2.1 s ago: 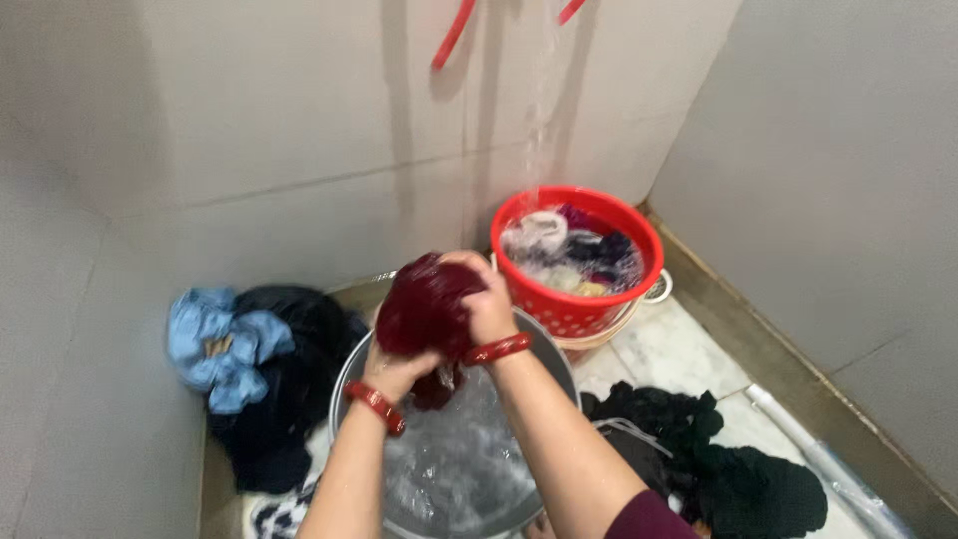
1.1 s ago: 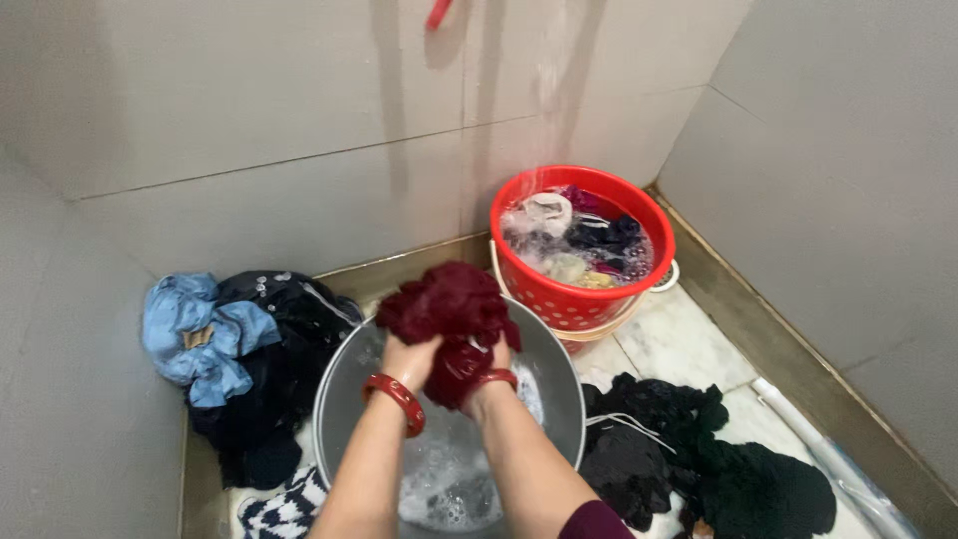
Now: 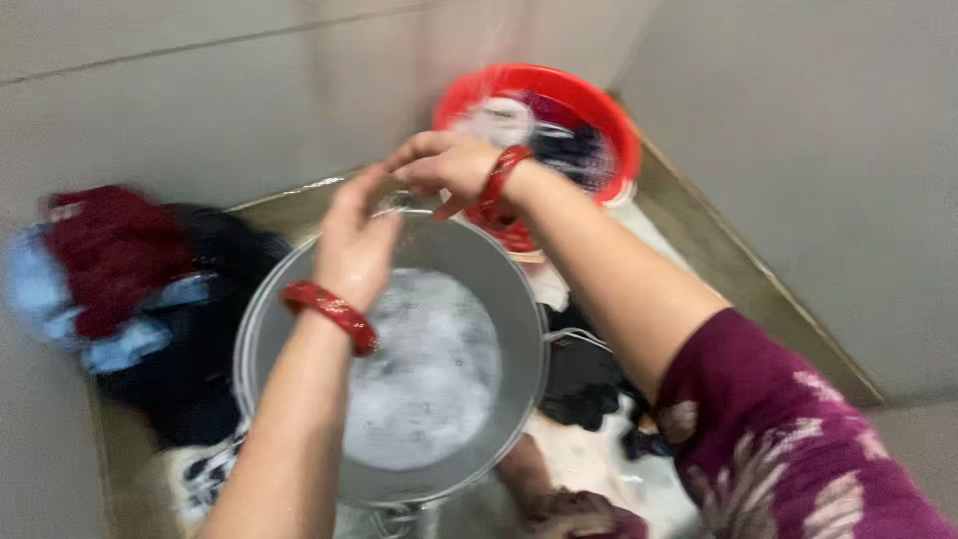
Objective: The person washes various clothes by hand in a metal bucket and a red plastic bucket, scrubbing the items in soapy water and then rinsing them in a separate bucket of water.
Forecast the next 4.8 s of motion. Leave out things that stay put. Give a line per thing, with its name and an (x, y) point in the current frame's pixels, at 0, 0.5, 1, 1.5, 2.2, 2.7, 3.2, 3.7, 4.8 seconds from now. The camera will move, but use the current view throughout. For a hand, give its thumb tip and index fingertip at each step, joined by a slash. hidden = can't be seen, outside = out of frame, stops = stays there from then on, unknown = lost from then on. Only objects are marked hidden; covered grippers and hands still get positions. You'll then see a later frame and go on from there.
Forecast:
dark grey garment: (581, 382) (585, 376) (583, 371) (629, 299) (402, 258) (399, 343) (383, 316) (382, 320) (352, 180)
left hand: (392, 222)/(381, 168) (584, 344)/(581, 317) (568, 356)/(571, 331) (587, 315)/(567, 274) (317, 279)/(275, 258) (390, 367)/(379, 362) (369, 295)/(341, 264) (394, 378)/(371, 369) (374, 238)/(317, 166)
right hand: (405, 175)/(397, 166) (600, 349)/(590, 333) (599, 342)/(598, 339) (672, 210)/(666, 214) (443, 263)/(451, 238) (396, 324)/(397, 325) (404, 305)/(399, 286) (382, 310)/(363, 307) (339, 204)/(356, 157)

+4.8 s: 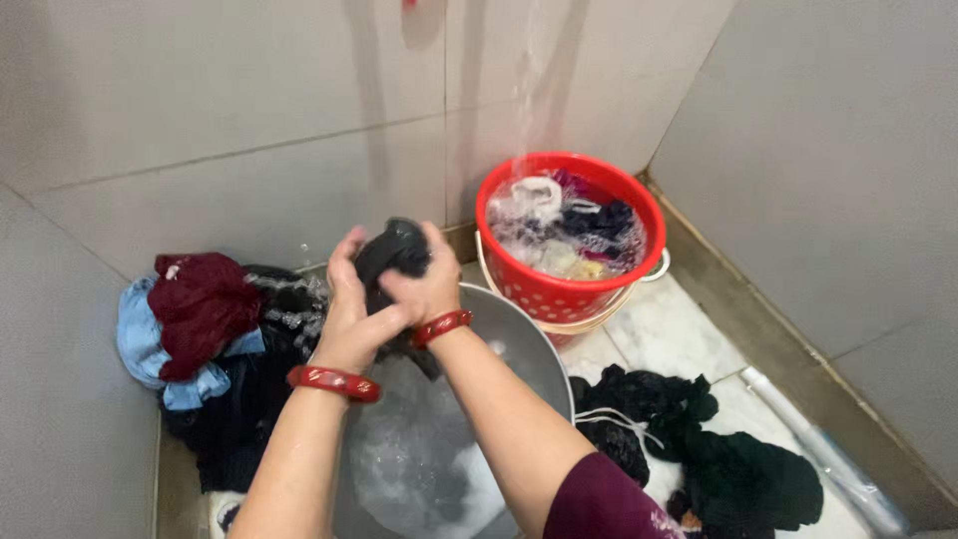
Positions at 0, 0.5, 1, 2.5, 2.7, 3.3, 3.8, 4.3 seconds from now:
dark grey garment: (394, 269) (397, 280) (100, 233) hidden hidden (148, 287) stops
dark garment with orange pattern: (697, 505) (697, 505) (697, 505) (697, 505) (682, 392) (396, 361) (404, 391) (410, 412)
dark green garment: (751, 482) (751, 482) (751, 482) (759, 462) (719, 382) (468, 403) (466, 378) (474, 435)
left hand: (412, 315)/(370, 250) (395, 305)/(377, 304) (205, 337)/(148, 298) (663, 441)/(652, 407) (672, 381)/(638, 368) (402, 330)/(352, 319) (425, 482)/(414, 425) (438, 381)/(441, 367)
right hand: (385, 282)/(404, 241) (420, 293)/(416, 274) (322, 290)/(331, 267) (724, 471)/(737, 446) (716, 402)/(738, 386) (457, 334)/(466, 314) (441, 452)/(419, 402) (429, 442)/(433, 395)

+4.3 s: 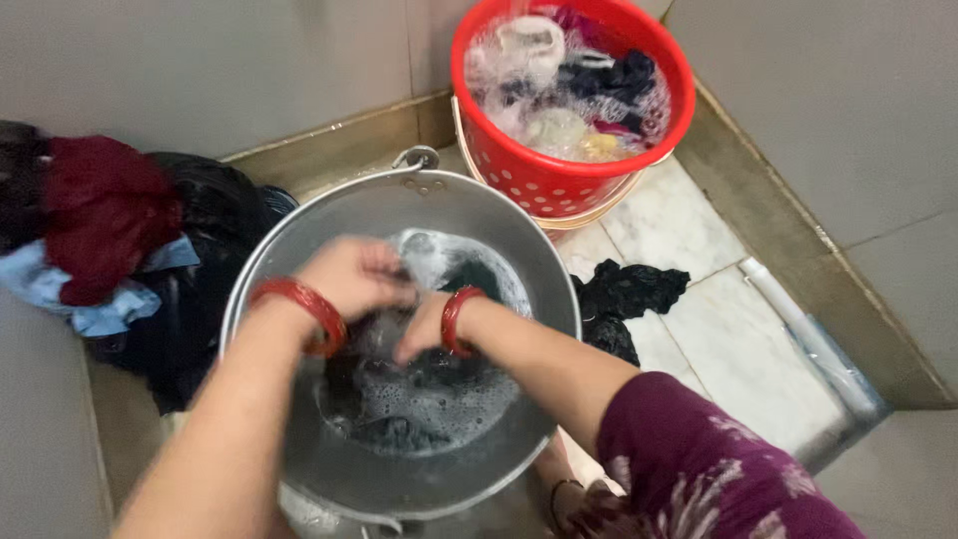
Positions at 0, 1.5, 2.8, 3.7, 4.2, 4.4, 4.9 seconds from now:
dark garment with orange pattern: (377, 332) (374, 256) (394, 266) (406, 275) (410, 119) (433, 146) (341, 189)
dark green garment: (457, 352) (449, 379) stops
left hand: (409, 296)/(412, 278) (348, 169)/(328, 188) (324, 244)/(332, 213) (398, 269)/(397, 253) (413, 267)/(322, 139) (404, 258)/(351, 190) (322, 189)/(288, 144)
right hand: (405, 358)/(406, 304) (453, 218)/(441, 200) (436, 214)/(455, 186) (394, 317)/(384, 273) (392, 125)/(373, 79) (439, 115)/(415, 87) (438, 173)/(403, 207)

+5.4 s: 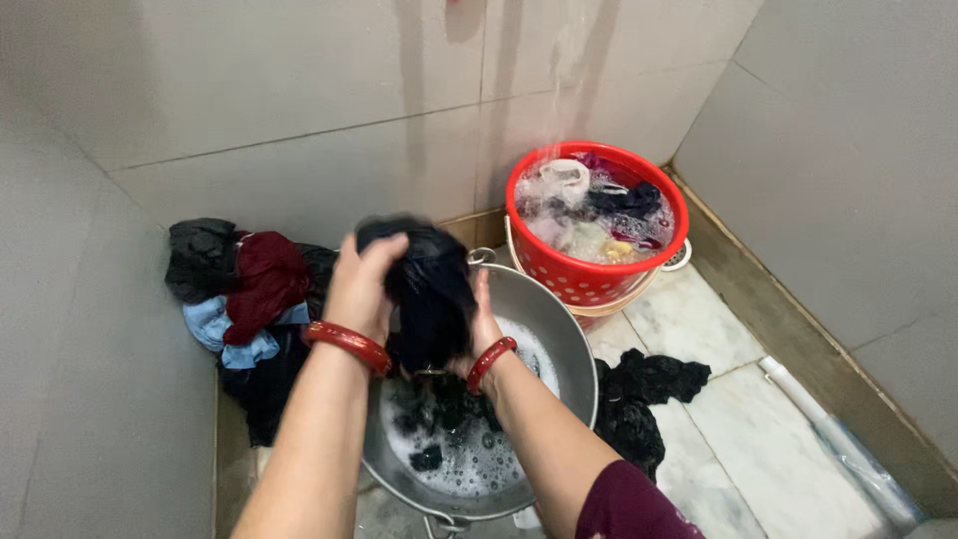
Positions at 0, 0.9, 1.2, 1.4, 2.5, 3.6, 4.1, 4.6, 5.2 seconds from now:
dark garment with orange pattern: (424, 292) (167, 236) (286, 277) stops
dark green garment: (446, 407) (446, 407) (463, 367) (480, 387) (446, 293) (163, 176) hidden hidden hidden
black garment: (641, 392) (641, 392) (641, 392) (641, 392) (641, 392) (641, 392) (641, 392) (631, 391) (657, 271)
left hand: (400, 244)/(385, 229) (266, 209)/(217, 190) (457, 423)/(450, 386) (466, 447)/(456, 404) (426, 313)/(402, 275) (207, 187)/(86, 155) (615, 312)/(616, 294) (600, 407)/(584, 379) (571, 245)/(560, 237)
right hand: (485, 273)/(417, 297) (357, 249)/(363, 241) (503, 442)/(468, 387) (489, 435)/(467, 399) (492, 263)/(495, 236) (315, 177)/(344, 175) (603, 323)/(602, 319) (586, 437)/(594, 408) (599, 322)/(614, 269)

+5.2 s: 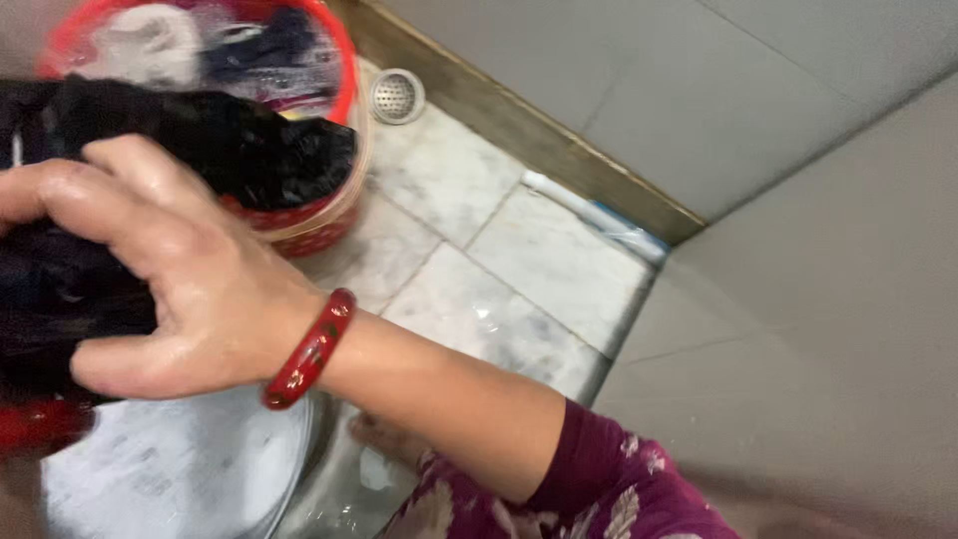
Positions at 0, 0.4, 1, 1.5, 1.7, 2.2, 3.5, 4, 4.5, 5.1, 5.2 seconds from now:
black garment: (135, 195) (41, 437) (205, 385) outside (25, 427) (191, 407) (201, 395) (44, 411) outside outside outside
left hand: (69, 181)/(73, 168) outside (212, 436)/(211, 426) outside outside (239, 410)/(216, 417) (247, 414)/(236, 406) outside (244, 431)/(208, 414) (45, 445)/outside (44, 430)/outside
right hand: (109, 329)/(48, 228) (188, 355)/(165, 324) (258, 405)/(245, 395) (121, 286)/(64, 280) (171, 297)/(110, 262) (270, 397)/(256, 380) (199, 390)/(200, 362) (160, 292)/(148, 258) (265, 393)/(234, 374) outside outside

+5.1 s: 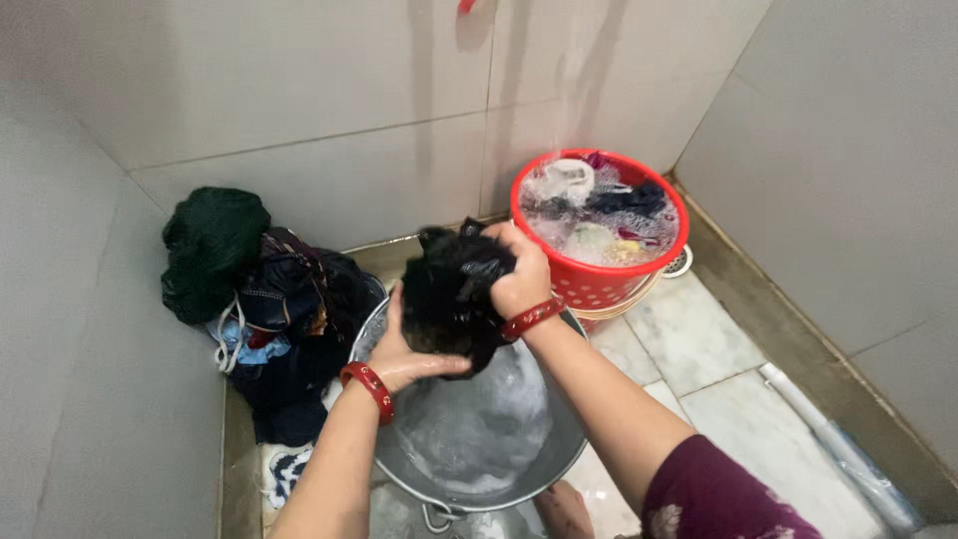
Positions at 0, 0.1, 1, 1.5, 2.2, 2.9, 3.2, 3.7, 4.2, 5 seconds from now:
black garment: (452, 292) (446, 299) (448, 273) (280, 273) (308, 309) (377, 310) (377, 310) hidden hidden hidden
metal bucket: (472, 401) (472, 401) (472, 401) (472, 401) (472, 401) (466, 383) (508, 387) (572, 394) (550, 404) (561, 408)
left hand: (461, 369)/(399, 284) (464, 361)/(414, 283) (453, 293)/(439, 284) (288, 273)/(238, 286) (287, 325)/(208, 298) (363, 328)/(349, 345) (420, 322)/(406, 327) (537, 318)/(538, 310) (672, 421)/(655, 363) (720, 445)/(686, 339)
right hand: (476, 265)/(482, 252) (486, 245)/(478, 239) (516, 286)/(470, 280) (374, 244)/(348, 248) (324, 364)/(351, 298) (331, 362)/(399, 321) (371, 348)/(412, 317) (549, 320)/(554, 310) (631, 356)/(629, 354) (650, 348)/(644, 365)

